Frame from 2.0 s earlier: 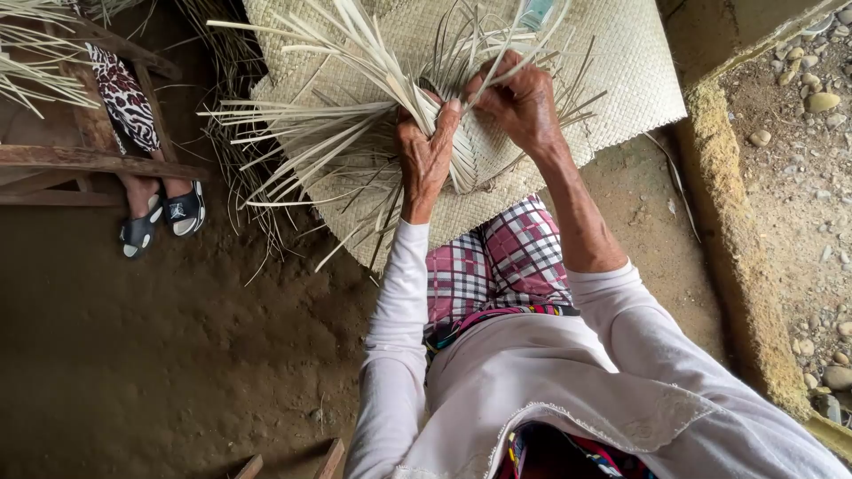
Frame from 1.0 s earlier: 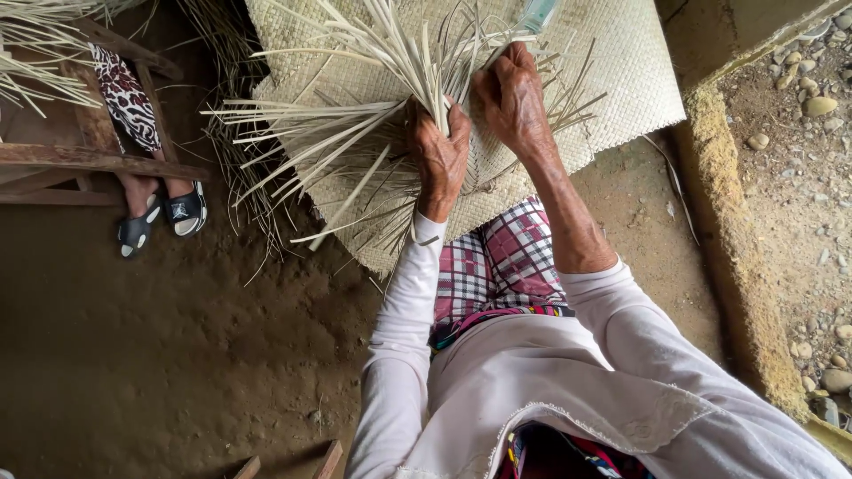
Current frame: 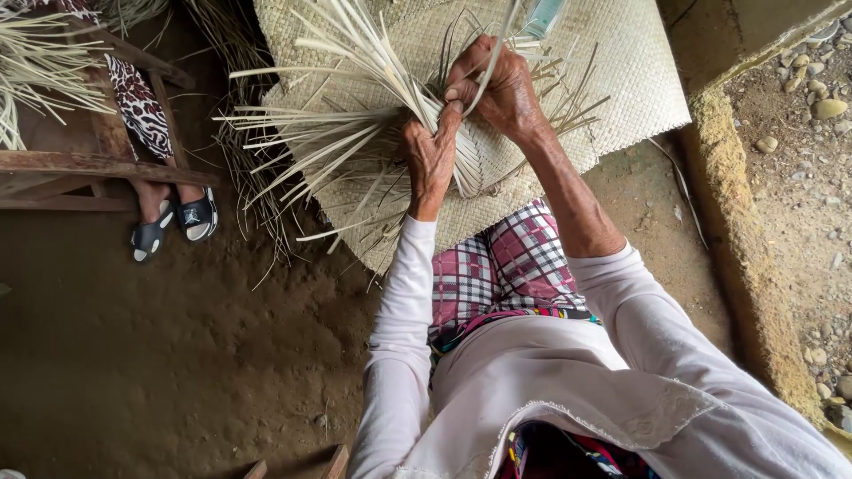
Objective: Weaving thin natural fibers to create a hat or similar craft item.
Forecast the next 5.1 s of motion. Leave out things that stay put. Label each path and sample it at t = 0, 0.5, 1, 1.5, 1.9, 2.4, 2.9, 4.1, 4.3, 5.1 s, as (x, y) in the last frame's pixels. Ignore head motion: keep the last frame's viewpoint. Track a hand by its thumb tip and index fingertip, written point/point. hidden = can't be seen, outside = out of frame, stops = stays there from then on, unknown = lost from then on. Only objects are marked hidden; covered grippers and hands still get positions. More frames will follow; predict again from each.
left hand: (456, 107)/(440, 126) (456, 104)/(444, 108) (457, 104)/(451, 99) (454, 105)/(449, 101) (448, 99)/(436, 127) (450, 98)/(446, 111) (443, 102)/(429, 117) (454, 108)/(451, 99) (455, 107)/(455, 98) (449, 96)/(423, 126)
right hand: (443, 86)/(448, 90) (477, 81)/(487, 90) (456, 85)/(475, 92) (462, 89)/(480, 101) (466, 97)/(467, 99) (429, 78)/(453, 89) (457, 91)/(457, 95) (482, 75)/(477, 78) (457, 83)/(485, 95) (431, 75)/(440, 77)

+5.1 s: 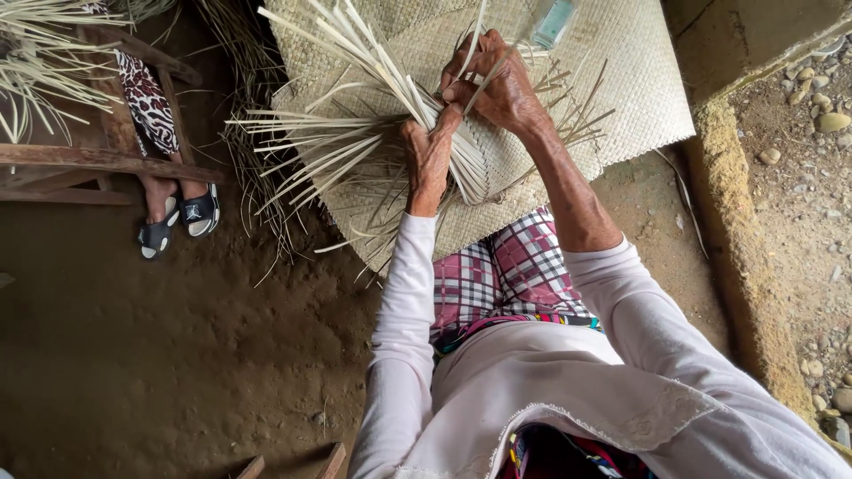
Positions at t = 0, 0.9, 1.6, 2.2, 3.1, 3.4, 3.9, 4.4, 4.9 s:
left hand: (457, 107)/(430, 135) (460, 117)/(445, 129) (443, 102)/(443, 113) (447, 96)/(449, 115) (455, 119)/(436, 117) (456, 107)/(447, 109) (452, 96)/(459, 112) (444, 93)/(429, 122) (451, 112)/(431, 111)
right hand: (440, 87)/(449, 88) (490, 70)/(493, 82) (469, 99)/(467, 95) (464, 87)/(460, 91) (466, 86)/(483, 90) (449, 83)/(468, 91) (449, 89)/(451, 91) (426, 63)/(440, 67) (473, 79)/(488, 77)

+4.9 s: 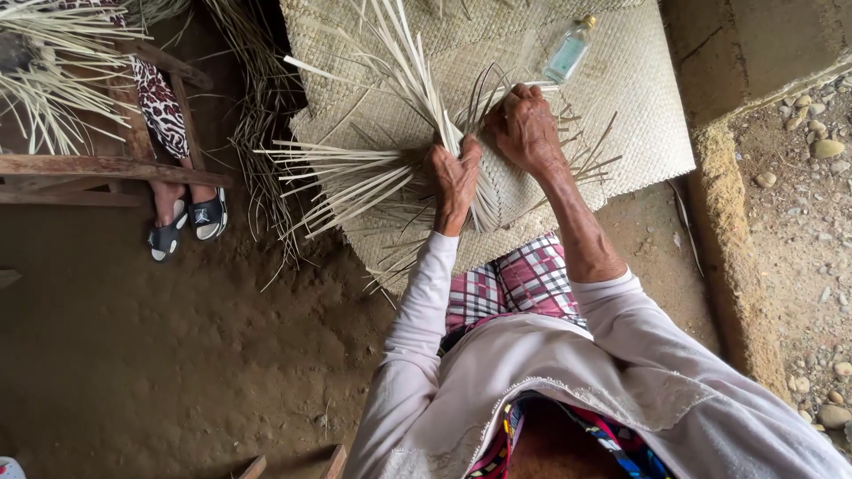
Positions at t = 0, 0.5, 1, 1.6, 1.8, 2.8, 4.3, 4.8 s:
left hand: (469, 146)/(449, 143) (469, 148)/(452, 141) (467, 131)/(453, 156) (466, 134)/(458, 134) (468, 136)/(459, 130) (465, 129)/(447, 140) (456, 138)/(463, 127) (456, 147)/(451, 129)
right hand: (491, 120)/(506, 118) (488, 137)/(493, 136) (443, 117)/(453, 112) (489, 114)/(494, 120) (478, 117)/(485, 121) (487, 103)/(475, 97) (485, 109)/(488, 114) (540, 94)/(548, 92)

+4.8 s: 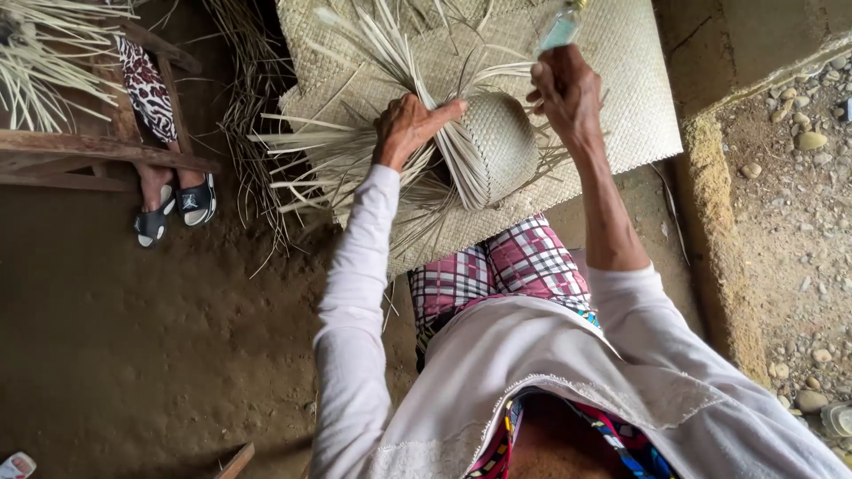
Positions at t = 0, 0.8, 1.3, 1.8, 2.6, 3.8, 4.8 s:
partly woven straw hat with loose fibers: (482, 146) (486, 151) (498, 67) (501, 131) stops
left hand: (451, 123)/(446, 105) (473, 102)/(454, 103) (467, 116)/(482, 108) (499, 187)/(456, 110) (508, 187)/(487, 163) (497, 196)/(490, 189) (499, 186)/(492, 175)
right hand: (537, 63)/(544, 63) (518, 124)/(514, 140) (590, 83)/(577, 10) (558, 134)/(544, 104) (537, 146)/(526, 130) (509, 172)/(507, 174) (526, 176)/(536, 165)

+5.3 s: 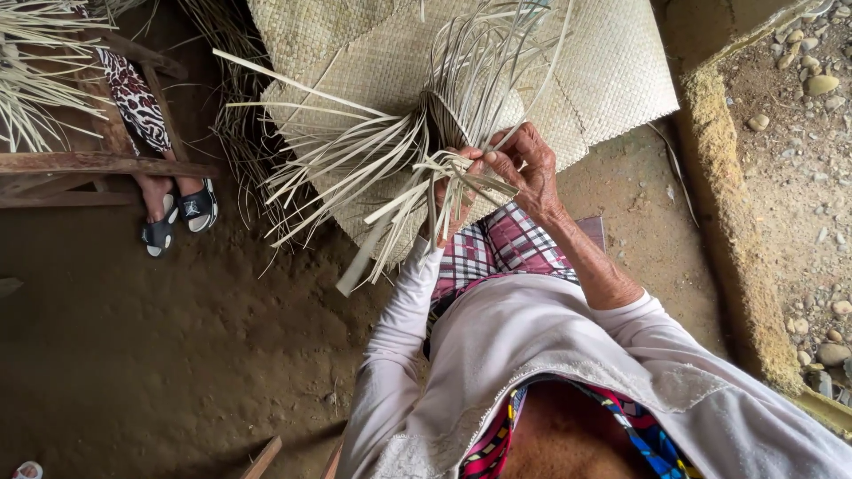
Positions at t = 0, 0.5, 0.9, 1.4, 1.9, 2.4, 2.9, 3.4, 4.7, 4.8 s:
left hand: (484, 165)/(480, 160) (485, 165)/(486, 169) (481, 174)/(480, 160) (486, 177)/(478, 167) (474, 172)/(465, 167) (483, 167)/(465, 149) (483, 157)/(465, 152) (483, 156)/(471, 147) (463, 164)/(485, 149) (477, 154)/(475, 139)
right hand: (482, 155)/(488, 147) (491, 157)/(491, 157) (470, 143)/(476, 144) (481, 163)/(484, 153) (472, 169)/(481, 158) (487, 149)/(493, 146) (497, 141)/(494, 116) (499, 133)/(500, 132) (515, 92)/(516, 84) (514, 103)/(504, 95)

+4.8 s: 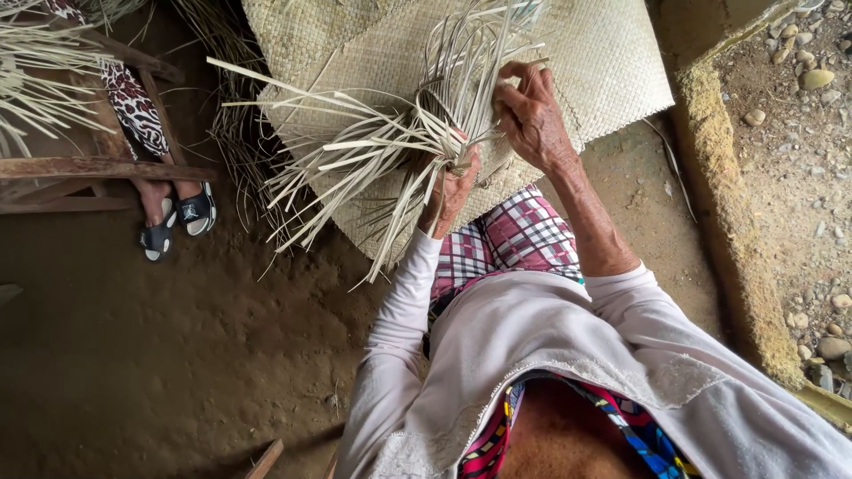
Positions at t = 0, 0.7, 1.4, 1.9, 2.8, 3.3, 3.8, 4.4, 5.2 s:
left hand: (469, 151)/(466, 136) (457, 155)/(471, 139) (458, 156)/(464, 138) (452, 133)/(450, 121) (457, 150)/(460, 129) (464, 136)/(447, 117) (472, 134)/(456, 119) (465, 132)/(458, 121) (466, 125)/(449, 115)
right hand: (503, 98)/(492, 90) (480, 109)/(488, 108) (477, 130)/(485, 132) (479, 110)/(479, 107) (463, 99)/(468, 105) (474, 117)/(484, 123) (474, 109)/(485, 112) (464, 91)/(478, 97) (484, 97)/(491, 100)

